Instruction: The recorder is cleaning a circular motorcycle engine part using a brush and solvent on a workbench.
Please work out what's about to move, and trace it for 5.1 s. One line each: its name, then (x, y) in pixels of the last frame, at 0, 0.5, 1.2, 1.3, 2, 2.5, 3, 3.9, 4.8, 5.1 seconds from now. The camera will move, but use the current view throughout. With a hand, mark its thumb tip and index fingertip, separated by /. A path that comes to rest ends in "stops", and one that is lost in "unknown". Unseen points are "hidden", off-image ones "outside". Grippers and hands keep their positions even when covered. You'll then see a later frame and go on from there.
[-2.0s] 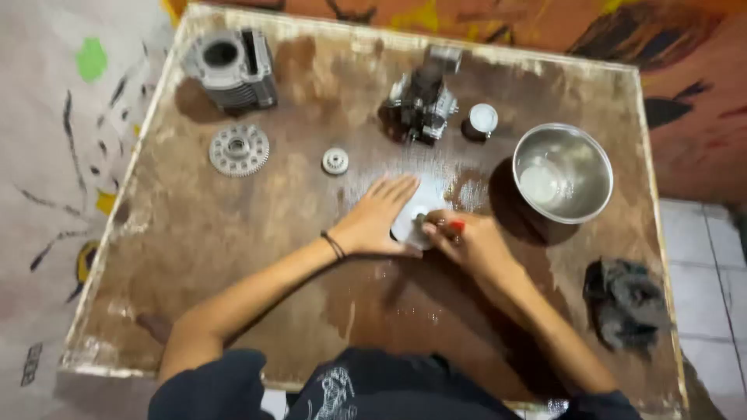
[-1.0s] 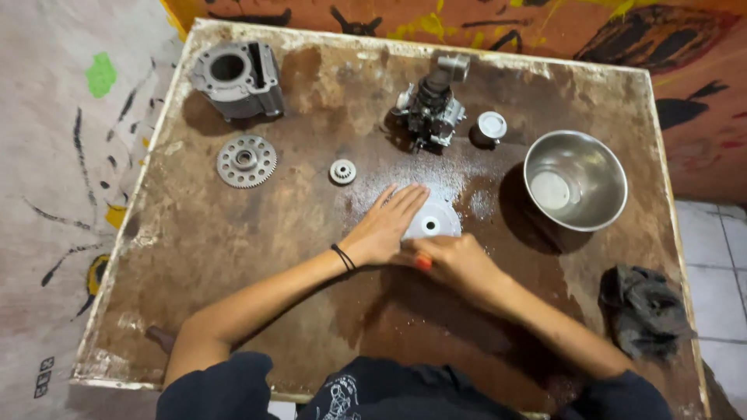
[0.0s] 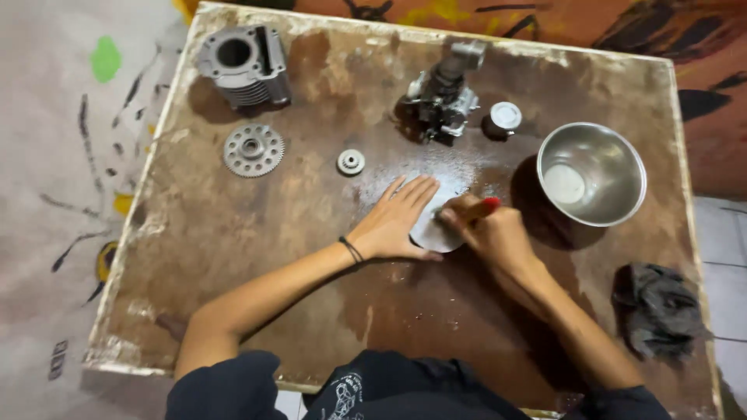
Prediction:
wooden brush with red tip: (469, 212) (476, 209) (456, 158) (438, 182) (441, 175) (433, 186) (444, 174) (443, 242) (428, 249) (434, 245)
left hand: (437, 256)/(433, 180) (439, 260)/(435, 182) (429, 262)/(422, 162) (428, 260)/(421, 160) (425, 260)/(422, 162) (424, 258)/(424, 161) (424, 257)/(423, 162) (423, 252)/(428, 164) (426, 252)/(428, 163) (423, 243)/(427, 163)
right hand: (437, 224)/(438, 217) (447, 221)/(451, 213) (436, 177)/(448, 175) (425, 190)/(442, 184) (425, 209)/(435, 200) (414, 212)/(420, 200) (425, 191)/(435, 185) (432, 225)/(442, 222) (424, 237)/(427, 229) (425, 238)/(428, 230)

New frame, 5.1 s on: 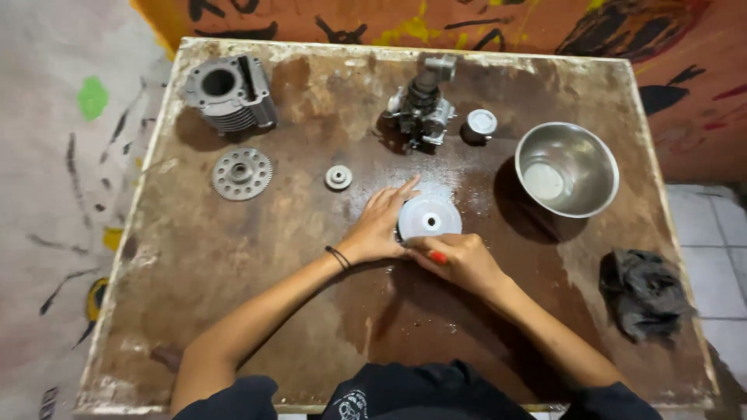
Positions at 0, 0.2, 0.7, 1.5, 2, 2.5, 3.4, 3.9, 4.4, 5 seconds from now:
wooden brush with red tip: (427, 251) (447, 227) (436, 208) (408, 210) (423, 177) (409, 199) (410, 197) (410, 214) (417, 214) (442, 214)
right hand: (418, 245)/(420, 237) (429, 224)/(439, 225) (414, 227)/(420, 222) (401, 215)/(401, 196) (412, 201)/(425, 190) (401, 229)/(396, 183) (407, 227)/(406, 202) (409, 217)/(405, 202) (410, 227)/(406, 203) (424, 233)/(422, 223)

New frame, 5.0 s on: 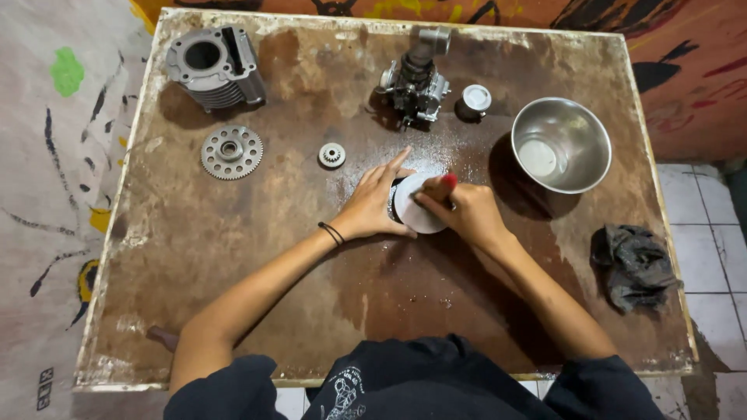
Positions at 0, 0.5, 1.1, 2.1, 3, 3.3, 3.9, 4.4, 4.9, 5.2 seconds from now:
wooden brush with red tip: (438, 190) (432, 214) (434, 183) (423, 156) (415, 154) (414, 155) (411, 162) (406, 187) (411, 167) (411, 163)
right hand: (420, 210)/(418, 200) (417, 217)/(419, 207) (415, 189)/(424, 176) (407, 174)/(422, 170) (400, 183)/(411, 172) (399, 188)/(407, 170) (399, 191)/(407, 174) (400, 191)/(406, 175) (408, 190)/(408, 179) (408, 185)/(407, 174)

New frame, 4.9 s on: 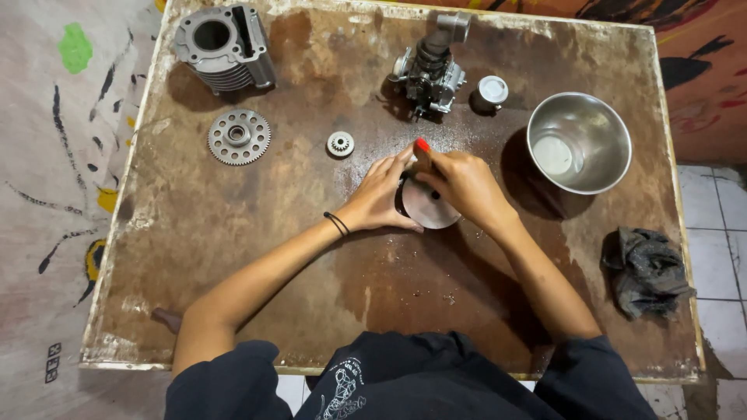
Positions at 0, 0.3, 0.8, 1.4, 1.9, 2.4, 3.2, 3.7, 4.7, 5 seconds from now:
wooden brush with red tip: (423, 161) (423, 156) (427, 164) (428, 154) (413, 171) (415, 165) (414, 196) (430, 192) (438, 186) (441, 179)
right hand: (418, 185)/(418, 173) (419, 180)/(418, 168) (421, 195)/(423, 182) (417, 193)/(418, 179) (418, 182)/(415, 162) (414, 188)/(410, 167) (415, 213)/(422, 199) (425, 204)/(442, 192) (430, 197)/(436, 183) (435, 191)/(439, 179)

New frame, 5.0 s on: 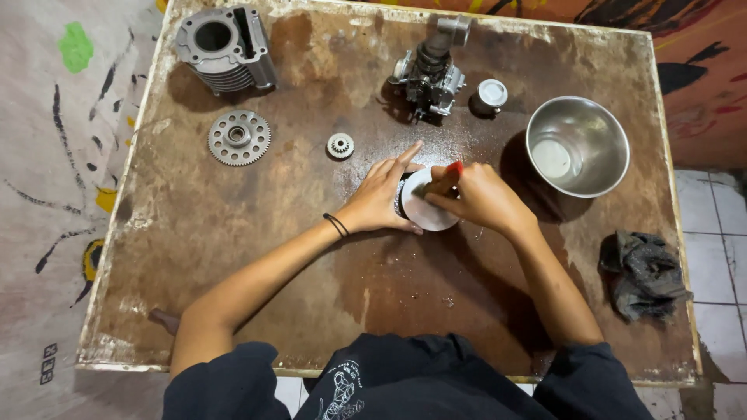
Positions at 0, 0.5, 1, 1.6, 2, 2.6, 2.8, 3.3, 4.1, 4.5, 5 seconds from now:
wooden brush with red tip: (441, 182) (446, 173) (439, 184) (440, 194) (444, 183) (433, 193) (430, 198) (431, 190) (444, 177) (442, 178) (450, 154)
right hand: (434, 194)/(439, 182) (432, 190)/(442, 180) (428, 214)/(436, 202) (430, 225)/(437, 208) (429, 214)/(441, 205) (427, 228)/(440, 218) (422, 214)/(440, 205) (421, 217)/(432, 205) (432, 199)/(453, 192) (432, 199)/(454, 194) (433, 186)/(450, 178)

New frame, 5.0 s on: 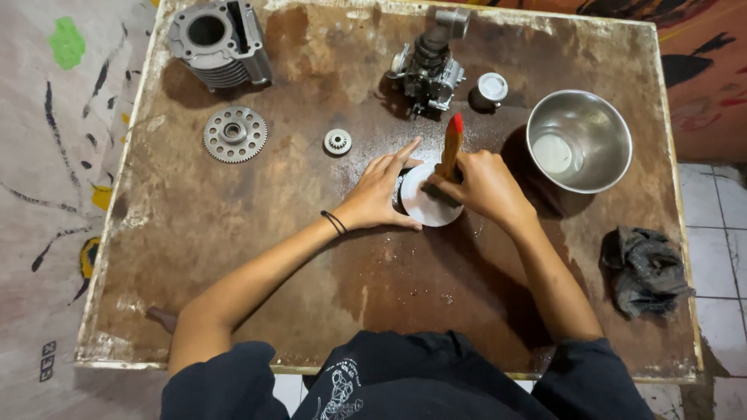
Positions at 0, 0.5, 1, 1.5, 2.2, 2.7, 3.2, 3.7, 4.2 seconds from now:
right hand: (432, 183)/(449, 175) (431, 195)/(444, 185) (435, 178)/(452, 174) (431, 186)/(451, 175) (438, 176)/(459, 173) (437, 192)/(455, 182) (445, 183)/(461, 179) (441, 192)/(464, 185) (420, 189)/(430, 178)

